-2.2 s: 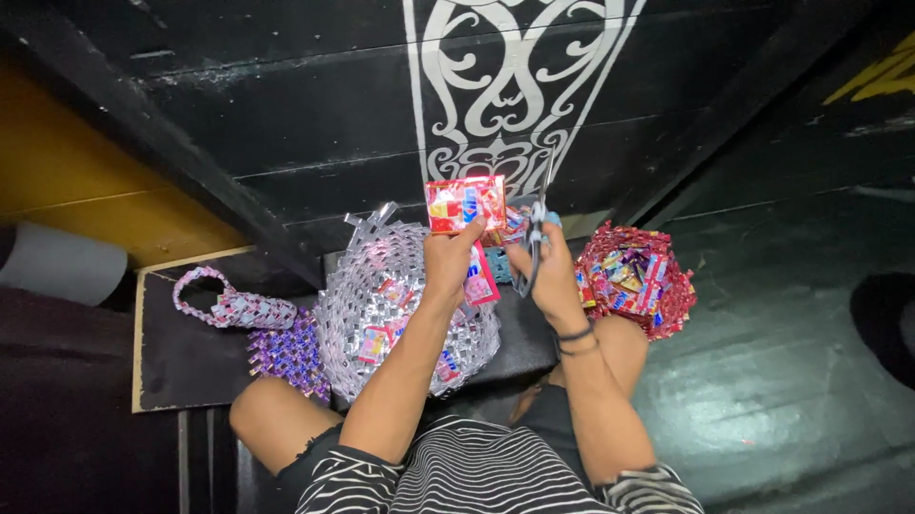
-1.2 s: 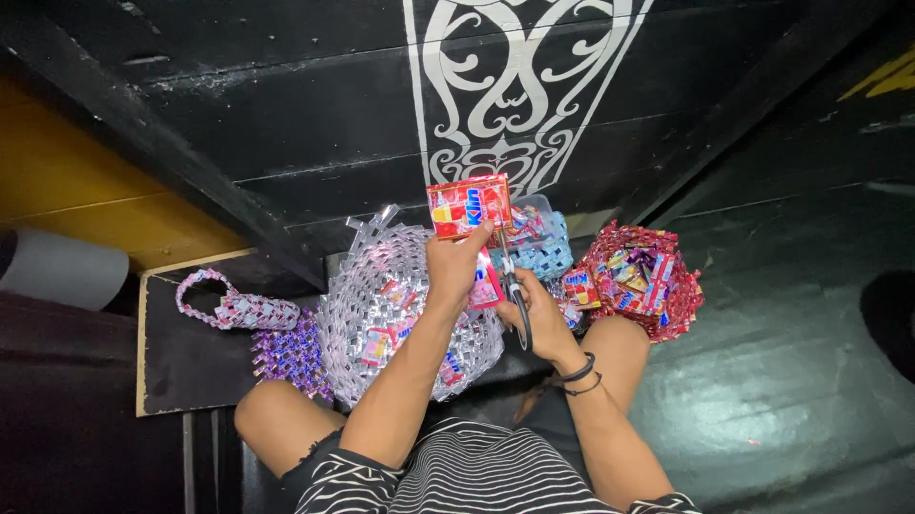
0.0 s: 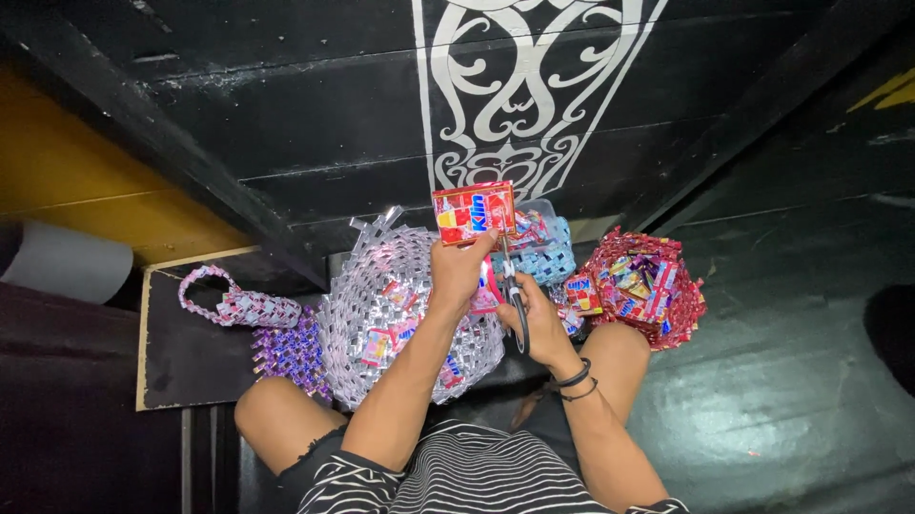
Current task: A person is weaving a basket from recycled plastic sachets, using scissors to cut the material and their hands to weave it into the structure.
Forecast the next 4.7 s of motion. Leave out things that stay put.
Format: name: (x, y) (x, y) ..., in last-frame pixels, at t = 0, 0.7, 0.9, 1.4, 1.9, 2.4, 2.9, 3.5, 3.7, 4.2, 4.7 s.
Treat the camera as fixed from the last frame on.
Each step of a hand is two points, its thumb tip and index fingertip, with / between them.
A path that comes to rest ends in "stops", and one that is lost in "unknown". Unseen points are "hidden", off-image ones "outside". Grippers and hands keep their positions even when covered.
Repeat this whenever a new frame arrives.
black-handled scissors: (510, 280) (511, 279) (510, 279) (512, 280) (512, 280) (513, 275) (515, 265) (517, 250) (519, 241) (531, 231) (564, 194)
red Klin sachet: (475, 213) (475, 213) (474, 213) (477, 214) (476, 214) (478, 218) (481, 216) (486, 208) (488, 201) (480, 200) (509, 212)
pink Klin sachet: (485, 284) (486, 284) (484, 284) (486, 284) (485, 284) (487, 287) (487, 283) (488, 276) (486, 266) (483, 264) (467, 276)
right hand: (497, 308)/(502, 281) (497, 305)/(501, 279) (497, 305)/(501, 282) (497, 305)/(502, 283) (497, 304)/(503, 283) (500, 300)/(505, 282) (500, 285)/(503, 272) (503, 269)/(505, 258) (504, 259)/(507, 250) (512, 249)/(518, 242) (525, 227)/(547, 197)

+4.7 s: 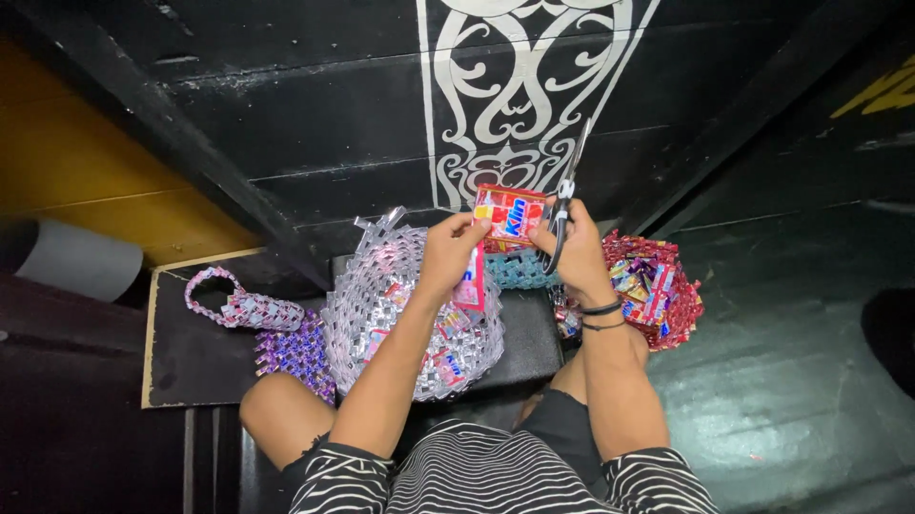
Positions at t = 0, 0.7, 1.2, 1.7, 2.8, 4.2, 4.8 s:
black-handled scissors: (565, 197) (566, 196) (537, 256) (507, 281) stops
red Klin sachet: (510, 216) (490, 199) (484, 195) (489, 197) (492, 202) stops
left hand: (490, 224)/(488, 221) (474, 223)/(470, 216) (483, 221)/(474, 210) (486, 223)/(476, 214) (490, 227)/(479, 217) stops
right hand: (526, 230)/(547, 201) (518, 221)/(540, 199) (516, 277)/(521, 257) (487, 309)/(491, 280) (488, 301)/(489, 281) stops

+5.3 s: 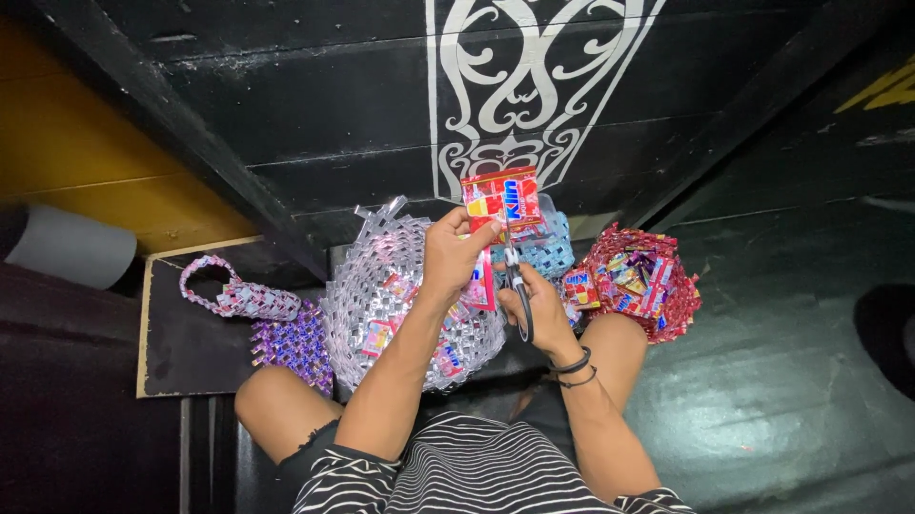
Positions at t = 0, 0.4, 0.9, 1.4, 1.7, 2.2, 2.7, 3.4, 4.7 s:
black-handled scissors: (512, 267) (513, 267) (516, 265) (519, 262) (515, 263) (458, 293) (439, 303) (466, 281) (498, 287)
red Klin sachet: (502, 200) (503, 201) (508, 206) (511, 209) (508, 213) (439, 250) (400, 267) hidden hidden
pink Klin sachet: (479, 280) (480, 279) (480, 283) (480, 284) (478, 289) (420, 327) (404, 337) (427, 297) (429, 205)
left hand: (499, 224)/(490, 213) (500, 224)/(492, 213) (508, 230)/(498, 219) (512, 234)/(503, 222) (508, 238)/(500, 226) (444, 278)/(436, 264) (417, 288)/(409, 280) (419, 243)/(413, 243) (448, 221)/(421, 216)
right hand: (495, 291)/(495, 270) (496, 291)/(496, 270) (499, 289)/(498, 269) (503, 284)/(502, 266) (500, 285)/(499, 268) (442, 320)/(445, 304) (430, 332)/(430, 314) (438, 323)/(451, 286) (477, 322)/(476, 290)

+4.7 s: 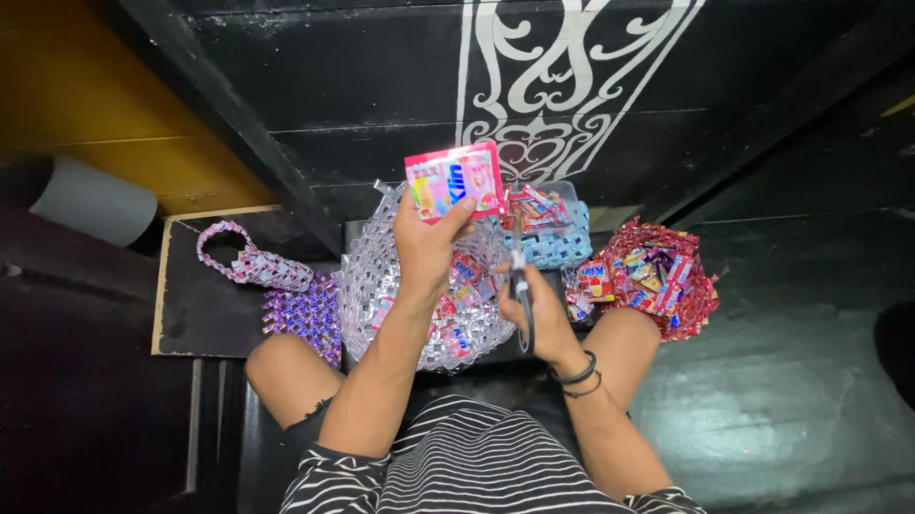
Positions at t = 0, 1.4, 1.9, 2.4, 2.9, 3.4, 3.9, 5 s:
pink Klin sachet: (455, 183) (461, 191) (463, 190) (464, 193) (465, 193) (466, 192) (464, 193) (475, 205)
left hand: (474, 200)/(446, 193) (483, 208)/(453, 197) (474, 204)/(452, 198) (483, 204)/(457, 195) (486, 209)/(460, 197) (487, 209)/(461, 195) (485, 211)/(460, 198) (493, 220)/(467, 207)

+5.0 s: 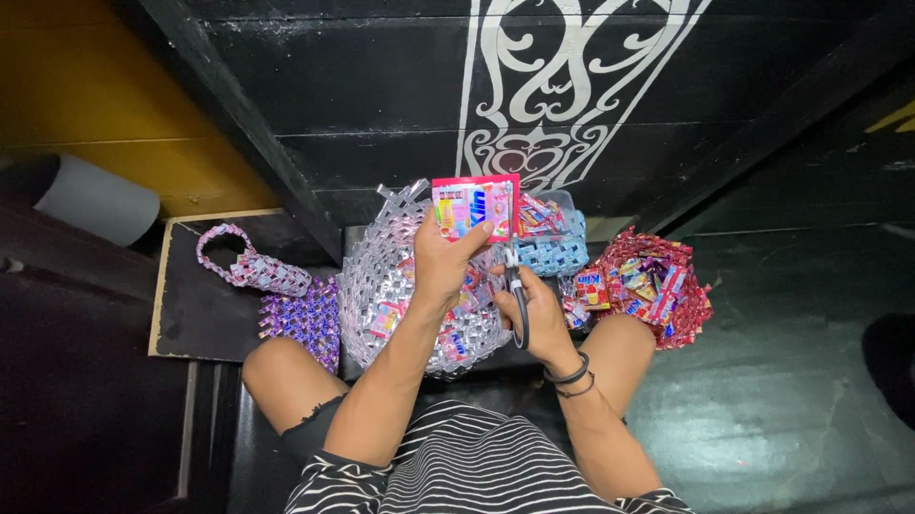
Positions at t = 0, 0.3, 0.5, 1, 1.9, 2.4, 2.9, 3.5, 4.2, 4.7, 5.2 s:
black-handled scissors: (512, 267) (528, 253) (534, 251) (548, 243) (555, 230) (599, 209) (618, 173) (588, 178) (583, 187) (564, 201) (524, 265)
pink Klin sachet: (476, 208) (493, 202) (501, 202) (521, 197) (529, 189) (538, 196) (522, 204) (499, 196) (497, 215) (496, 215) (479, 188)
left hand: (494, 224)/(468, 211) (509, 218)/(487, 205) (517, 218)/(496, 204) (534, 212)/(514, 202) (541, 203)/(525, 196) (542, 210)/(531, 205) (511, 216)/(504, 206) (483, 204)/(474, 197) (491, 233)/(489, 215) (507, 232)/(487, 213) (499, 203)/(472, 185)
right hand: (493, 293)/(492, 275) (507, 276)/(508, 259) (514, 274)/(514, 259) (529, 260)/(528, 251) (537, 244)/(536, 238) (555, 227)/(576, 209) (561, 196)/(585, 172) (536, 207)/(555, 179) (566, 203)/(552, 196) (517, 229)/(539, 204) (508, 298)/(501, 269)

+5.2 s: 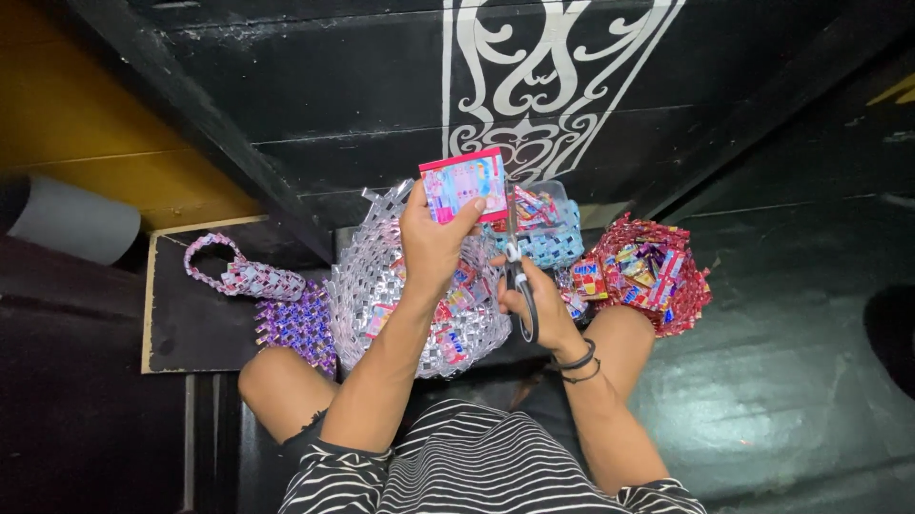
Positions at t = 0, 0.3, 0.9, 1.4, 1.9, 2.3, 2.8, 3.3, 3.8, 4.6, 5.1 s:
black-handled scissors: (515, 263) (514, 264) (513, 263) (513, 262) (514, 262) (519, 259) (521, 257) (524, 251) (527, 250) (541, 222) (572, 204)
pink Klin sachet: (465, 187) (466, 188) (468, 190) (468, 190) (470, 191) (477, 197) (481, 200) (484, 202) (488, 201) (508, 180) (504, 186)
left hand: (486, 201)/(458, 184) (486, 201)/(459, 185) (487, 204)/(460, 185) (488, 205)/(461, 186) (488, 206)/(462, 185) (493, 212)/(467, 189) (500, 213)/(473, 191) (502, 216)/(478, 191) (508, 215)/(484, 191) (524, 193)/(507, 178) (513, 193)/(503, 193)
right hand: (500, 297)/(492, 267) (496, 297)/(492, 267) (494, 294)/(494, 266) (494, 292)/(495, 267) (496, 292)/(497, 268) (499, 293)/(500, 264) (500, 288)/(502, 263) (503, 281)/(505, 255) (506, 275)/(508, 254) (521, 241)/(523, 229) (530, 225)/(548, 205)

